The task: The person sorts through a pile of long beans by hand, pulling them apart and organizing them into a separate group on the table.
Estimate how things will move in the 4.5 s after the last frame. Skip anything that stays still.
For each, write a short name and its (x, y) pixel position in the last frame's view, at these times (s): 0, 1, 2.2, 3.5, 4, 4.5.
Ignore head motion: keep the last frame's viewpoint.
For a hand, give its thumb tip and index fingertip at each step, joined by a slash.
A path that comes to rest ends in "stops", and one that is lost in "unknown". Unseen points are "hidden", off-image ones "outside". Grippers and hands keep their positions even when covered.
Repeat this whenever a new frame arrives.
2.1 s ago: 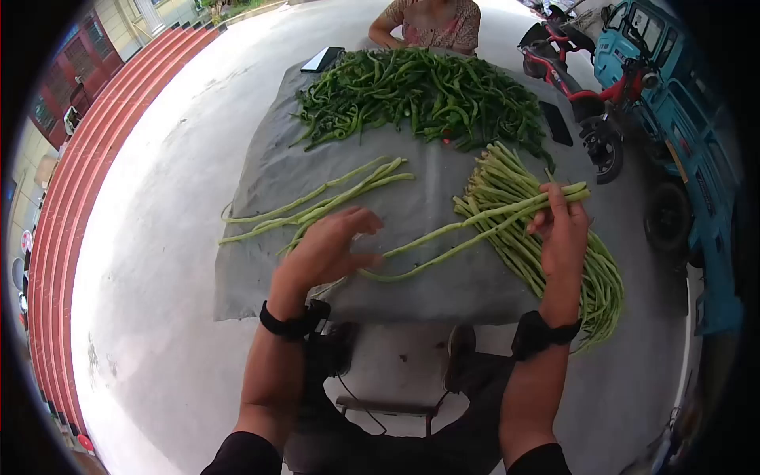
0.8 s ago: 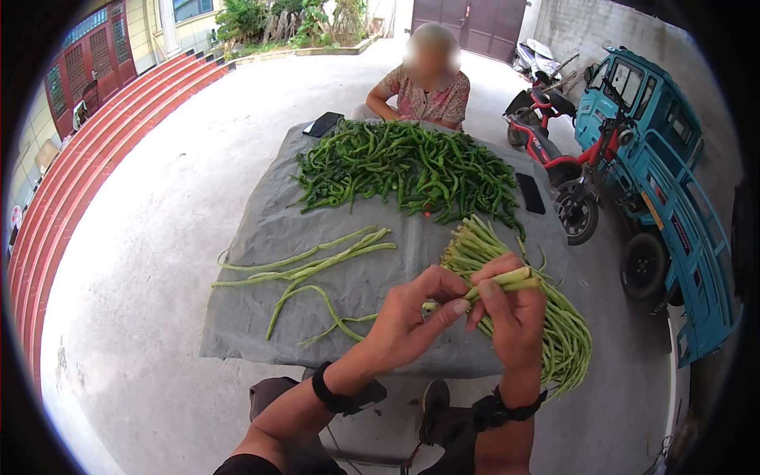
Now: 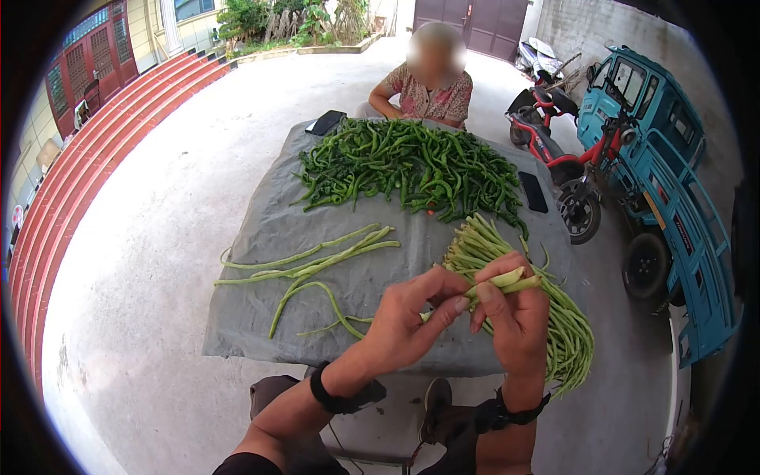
small bunch of long beans: (435, 311) (442, 315) (435, 315) (383, 262) (464, 273) (524, 291)
left hand: (462, 304)/(463, 293) (462, 319)/(469, 287) (451, 307)/(459, 283) (243, 207)/(246, 194) (362, 229)/(366, 223) (458, 247)/(455, 254)
right hand: (484, 284)/(483, 282) (483, 284)/(486, 285) (454, 313)/(482, 279) (498, 314)/(493, 296) (569, 317)/(566, 306) (603, 325)/(603, 319)

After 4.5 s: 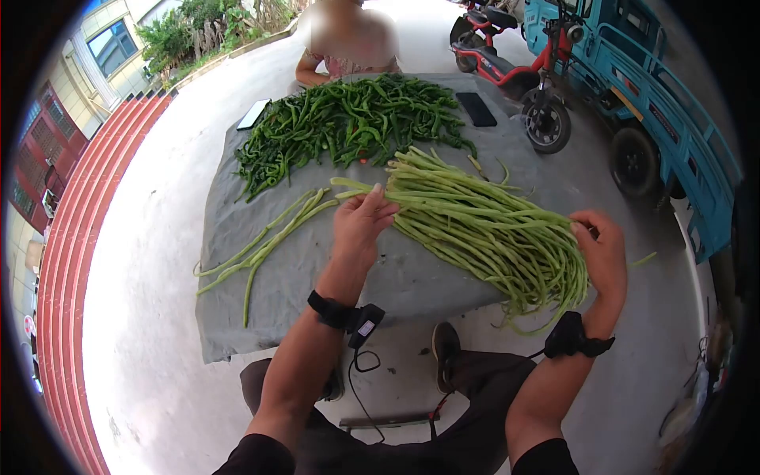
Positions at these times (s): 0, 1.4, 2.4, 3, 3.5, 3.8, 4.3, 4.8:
small bunch of long beans: (463, 211) (498, 201) hidden hidden hidden hidden hidden hidden
short thick green bean: (275, 236) (275, 236) (275, 236) (275, 236) (275, 236) (275, 236) (263, 233) (260, 246)
left hand: (377, 186)/(382, 194) (414, 166)/(396, 171) (350, 224)/(343, 226) (276, 241)/(264, 234) (269, 235)/(265, 233) (259, 234)/(258, 230) (279, 241)/(277, 233) (278, 237)/(278, 231)
right hand: (577, 229)/(576, 222) (574, 233)/(576, 232) (569, 202)/(570, 200) (472, 188)/(474, 187) (442, 197)/(444, 194) (443, 198)/(444, 197) (440, 197)/(442, 196) (435, 198)/(436, 199)

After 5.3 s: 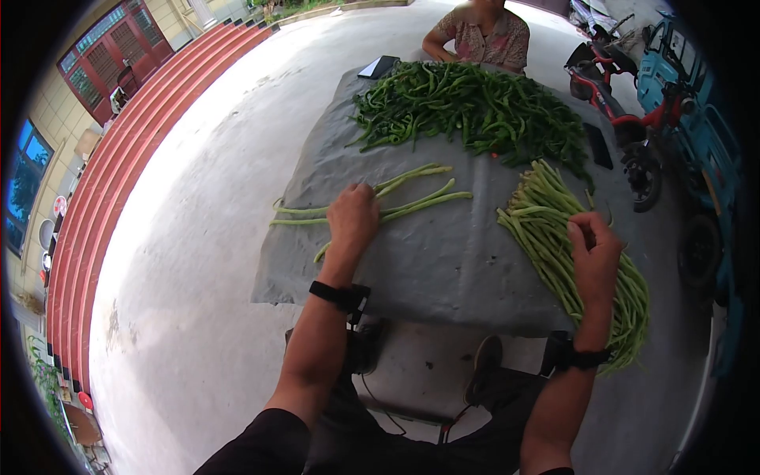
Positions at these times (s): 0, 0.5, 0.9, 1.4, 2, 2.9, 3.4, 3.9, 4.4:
short thick green bean: (374, 194) (415, 211) (474, 247) (495, 263) (514, 281) (527, 276) (523, 280) (506, 269) (497, 269)
curved long green bean: (382, 217) (382, 217) (382, 217) (382, 217) (382, 217) (383, 222) (386, 220) (462, 234) (474, 253)
left hand: (377, 201)/(368, 196) (423, 213)/(412, 207) (467, 255)/(462, 250) (492, 280)/(481, 268) (508, 310)/(497, 310) (413, 215)/(409, 207) (417, 207)/(412, 201) (461, 234)/(458, 229) (476, 249)/(471, 243)
right hand: (574, 225)/(575, 223) (505, 233)/(501, 228) (519, 212)/(506, 201) (537, 213)/(524, 209) (538, 215)/(525, 216) (560, 212)/(547, 215) (545, 217)/(541, 224) (532, 214)/(530, 216) (518, 215)/(518, 213)

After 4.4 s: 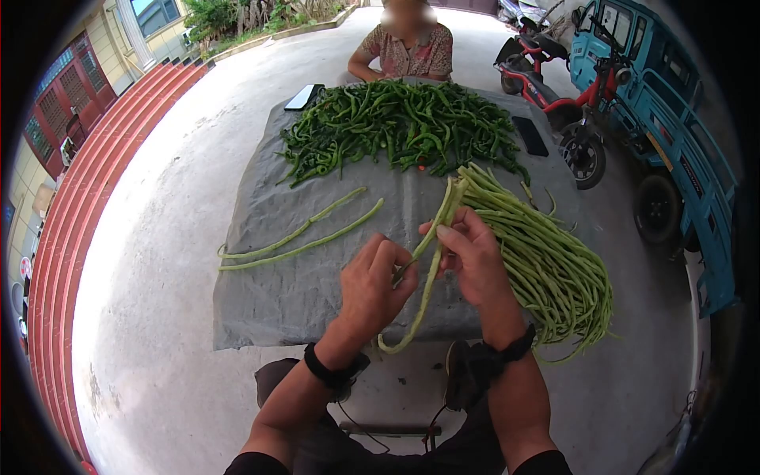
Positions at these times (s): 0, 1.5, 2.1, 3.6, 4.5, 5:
short thick green bean: (430, 283) (420, 285) (415, 284) (328, 245) (358, 245) (364, 247)
curved long green bean: (400, 273) (400, 284) (383, 281) (323, 253) (352, 257) (361, 252)
left hand: (407, 266)/(400, 262) (398, 230)/(409, 223) (390, 228)/(410, 224) (253, 209)/(269, 195) (285, 209)/(301, 203) (300, 214)/(315, 211)
right hand: (441, 226)/(442, 224) (404, 257)/(398, 253) (399, 258)/(398, 256) (387, 280)/(387, 277) (435, 278)/(435, 269) (438, 283)/(438, 265)

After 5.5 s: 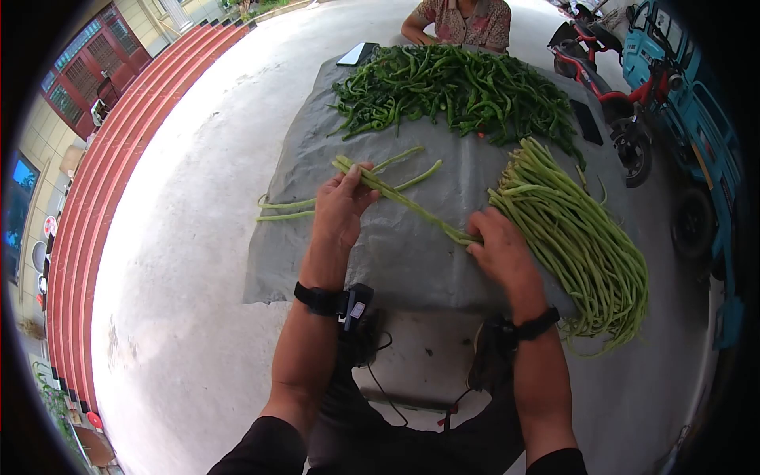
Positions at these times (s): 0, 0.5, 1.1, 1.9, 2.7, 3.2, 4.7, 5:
short thick green bean: (407, 202) (413, 204) (462, 213) (556, 238) (555, 238) (545, 238) hidden hidden
curved long green bean: (405, 203) (411, 205) (459, 214) (553, 240) (553, 239) (542, 240) hidden hidden
left hand: (354, 165)/(368, 165) (350, 167)/(365, 166) (394, 174)/(406, 177) (526, 194)/(520, 203) (519, 203)/(512, 208) (511, 216)/(509, 215) (443, 155)/(462, 169) (391, 171)/(377, 149)
right hand: (474, 246)/(479, 233) (483, 245)/(486, 236) (538, 245)/(540, 234) (608, 277)/(612, 267) (607, 272)/(615, 263) (585, 276)/(593, 267) (660, 204)/(610, 181) (576, 361)/(495, 304)

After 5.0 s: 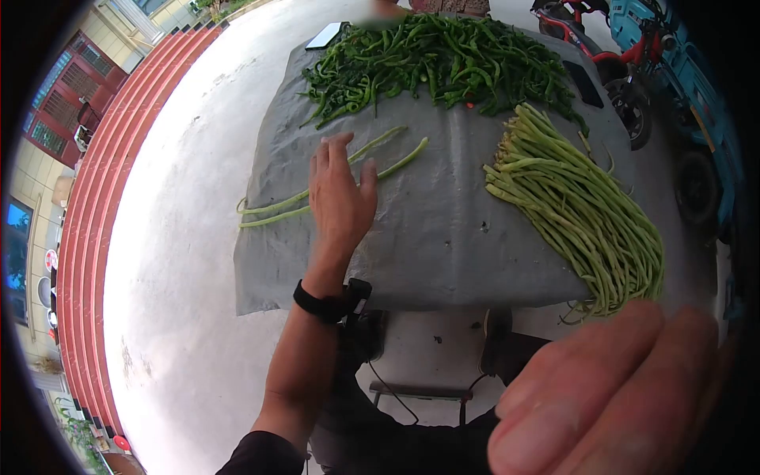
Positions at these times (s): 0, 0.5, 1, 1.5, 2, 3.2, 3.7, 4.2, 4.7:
pair of long green beans: (330, 186) (330, 186) (341, 185) (342, 183) (355, 189) (387, 240) stops
left hand: (368, 159)/(349, 136) (364, 182)/(351, 163) (368, 189)/(357, 181) (364, 189)/(353, 184) (384, 180)/(377, 180) (442, 242)/(438, 227) (457, 212)/(456, 210) (464, 212)/(463, 210) (463, 211)/(468, 213)
right hand: outside/(481, 423) outside/(423, 467) outside (522, 466)/(495, 423) (504, 204)/(497, 202) (477, 185)/(465, 180) (484, 173)/(469, 166) (482, 181)/(462, 163) (481, 182)/(462, 166)

